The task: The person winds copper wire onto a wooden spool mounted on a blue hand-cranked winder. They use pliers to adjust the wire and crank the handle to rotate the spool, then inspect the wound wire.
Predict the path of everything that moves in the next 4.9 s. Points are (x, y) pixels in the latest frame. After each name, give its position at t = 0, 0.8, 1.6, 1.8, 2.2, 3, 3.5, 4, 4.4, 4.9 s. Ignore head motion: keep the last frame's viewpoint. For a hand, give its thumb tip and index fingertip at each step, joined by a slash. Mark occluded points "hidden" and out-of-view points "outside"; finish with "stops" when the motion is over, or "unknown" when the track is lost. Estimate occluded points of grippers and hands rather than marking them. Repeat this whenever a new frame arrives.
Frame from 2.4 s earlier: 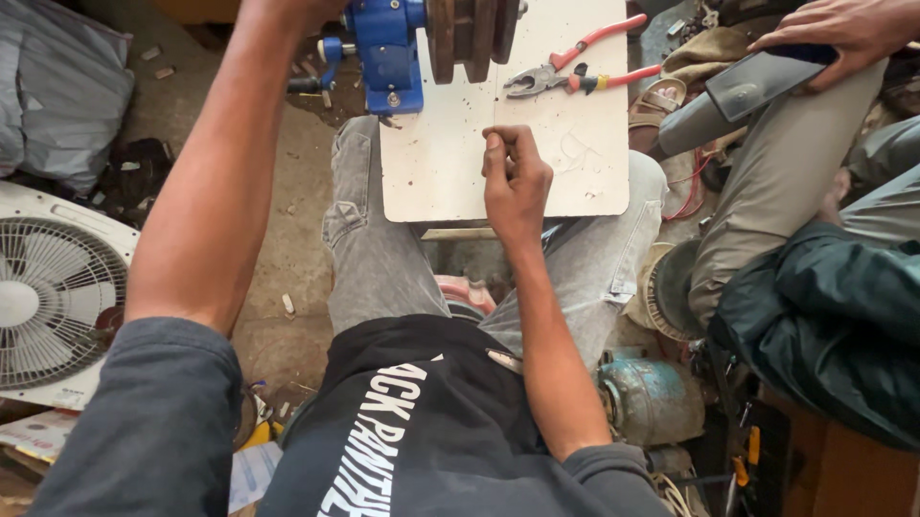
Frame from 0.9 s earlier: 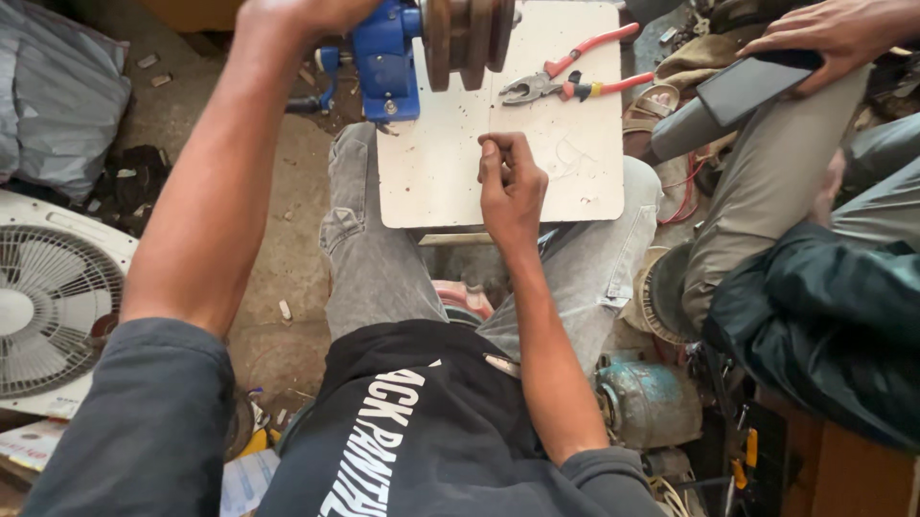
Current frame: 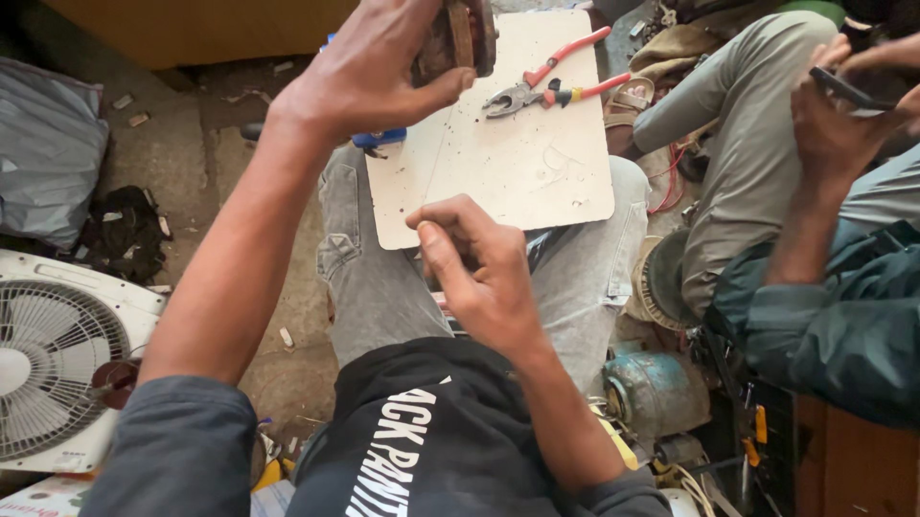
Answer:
wooden spool: (460, 40) (436, 42) (454, 72) (470, 51) (473, 47) (466, 54) (462, 47) (448, 64) (447, 57) (451, 65)
thin copper wire: (433, 165) (420, 177) (433, 204) (438, 189) (434, 177) (436, 177) (455, 107) (450, 114) (452, 126) (446, 129)
left hand: (462, 76)/outside (409, 83)/(424, 84) (455, 95)/(457, 61) (470, 96)/(480, 27) (465, 69)/(463, 16) (458, 55)/(454, 18) (452, 36)/(458, 11) outside/(445, 2) outside (293, 73)/(295, 47)
right hand: (427, 232)/(415, 227) (429, 269)/(427, 270) (427, 291)/(421, 280) (412, 285)/(404, 269) (427, 280)/(425, 272) (466, 179)/(485, 149) (447, 125)/(461, 117) (444, 118)/(470, 76) (446, 135)/(449, 96) (435, 145)/(452, 123)

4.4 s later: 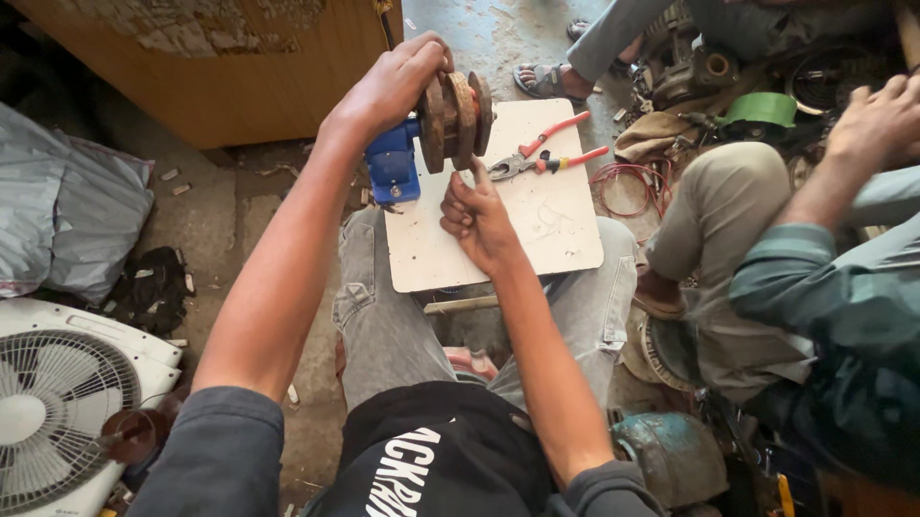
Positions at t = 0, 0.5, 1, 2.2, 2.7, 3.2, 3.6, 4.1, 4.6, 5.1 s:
blue winder crank with black grip: (310, 167) (310, 167) (336, 206) (321, 185) (308, 130) (327, 183) (338, 214) (306, 93) (338, 189) (299, 91)
left hand: (439, 59)/(444, 60) (337, 125)/(340, 108) (334, 224)/(316, 212) (294, 182)/(283, 197) (267, 129)/(263, 141) unknown
right hand: (455, 177)/(458, 149) (445, 185)/(460, 169) (442, 182)/(446, 179) (459, 199)/(455, 202) stops

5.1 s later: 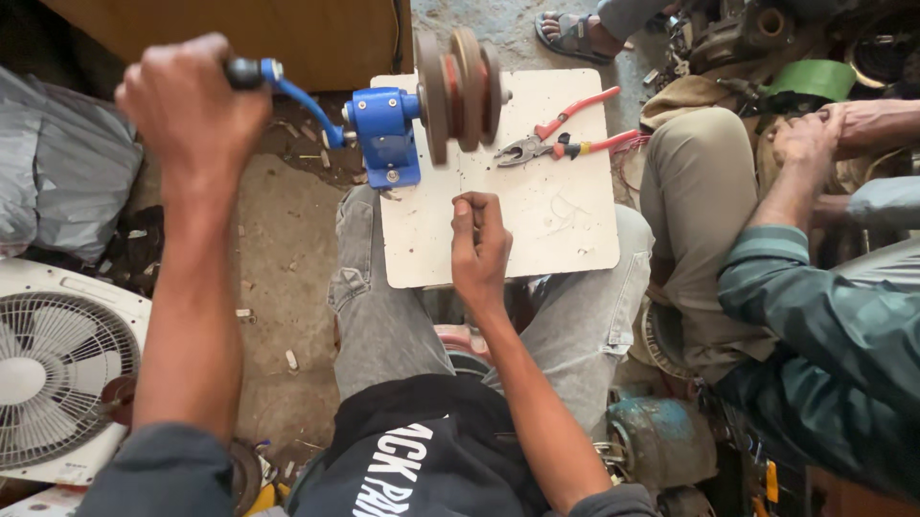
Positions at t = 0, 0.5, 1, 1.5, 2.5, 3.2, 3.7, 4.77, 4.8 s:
blue winder crank with black grip: (276, 78) (327, 168) (275, 97) (321, 138) hidden (278, 139) (311, 102) (307, 83) (311, 94)
left hand: (239, 78)/(227, 79) (313, 182)/(297, 174) (231, 100)/(229, 103) (296, 150)/(288, 140) unknown

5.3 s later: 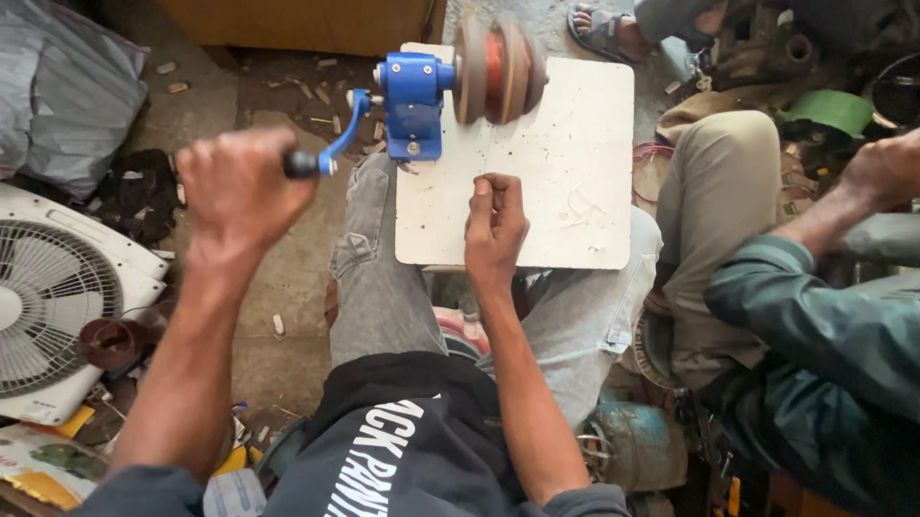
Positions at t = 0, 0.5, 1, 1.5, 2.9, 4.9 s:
blue winder crank with black grip: (328, 159) (339, 35) (331, 164) hidden (345, 92) (338, 20)
left hand: (297, 150)/(286, 166) (304, 44)/(292, 29) (317, 166)/(297, 165) unknown

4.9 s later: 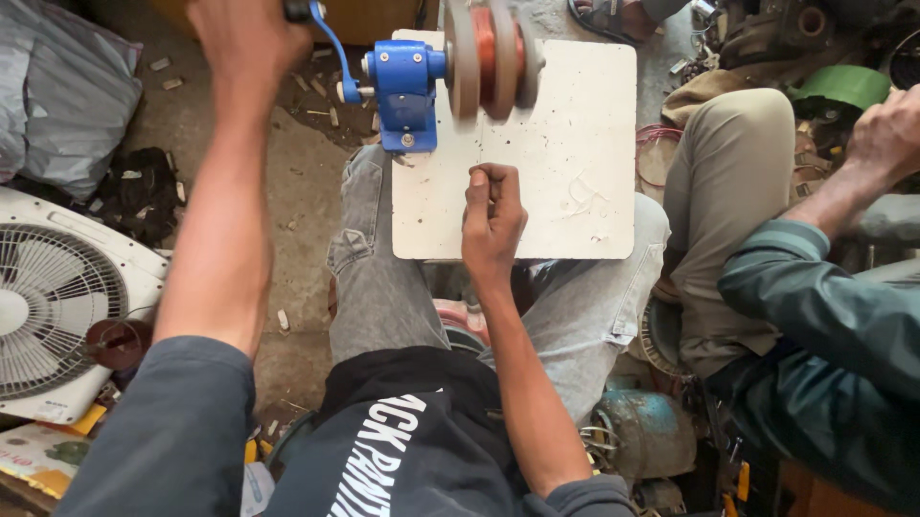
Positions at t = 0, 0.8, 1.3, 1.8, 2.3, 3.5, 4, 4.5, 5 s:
wooden spool: (490, 57) (488, 58) (484, 64) (488, 53) (492, 55) (481, 76) (497, 85) (505, 72) (505, 70)
blue winder crank with black grip: (319, 20) (293, 58) (328, 66) (320, 155) outside (315, 137) stops
thin copper wire: (479, 145) (477, 144) (476, 147) (480, 138) (481, 143) hidden (480, 149) (474, 150) (461, 160)
left hand: (292, 38)/(273, 17) (245, 52)/(238, 63) (302, 78)/(288, 66) (300, 160)/(284, 164) outside (496, 142)/(481, 65) outside (500, 89)/(515, 48) (491, 106)/(483, 70)
right hand: (478, 176)/(472, 180) (475, 176)/(470, 180) (477, 173)/(471, 178) (476, 173)/(471, 177) (479, 175)/(473, 179) (474, 192)/(473, 184) (478, 187)/(472, 190) (474, 190)/(468, 193) (471, 225)/(467, 212)

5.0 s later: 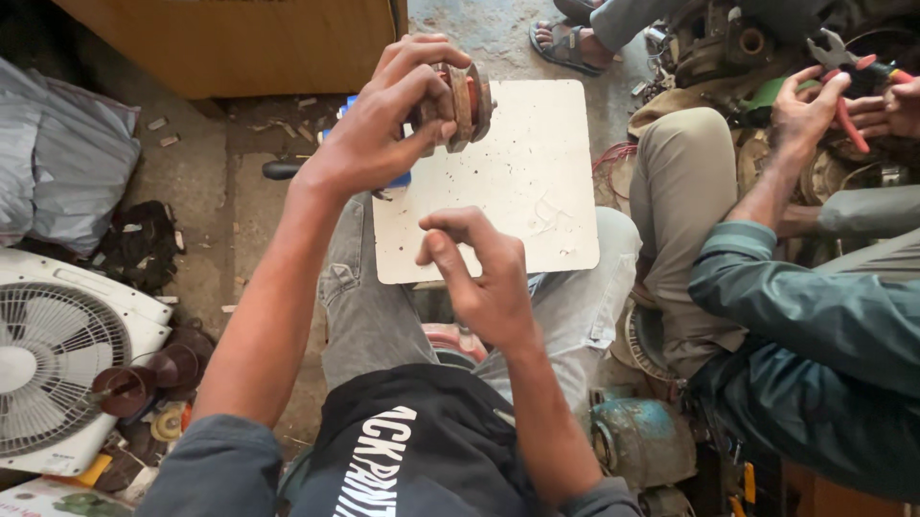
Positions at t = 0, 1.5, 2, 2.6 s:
thin copper wire: (433, 187) (502, 213) stops
left hand: (448, 136)/(437, 106) (453, 123)/(444, 117) stops
right hand: (437, 241)/(434, 230) (502, 103)/(502, 89) (504, 97)/(502, 81) (500, 138)/(506, 121)

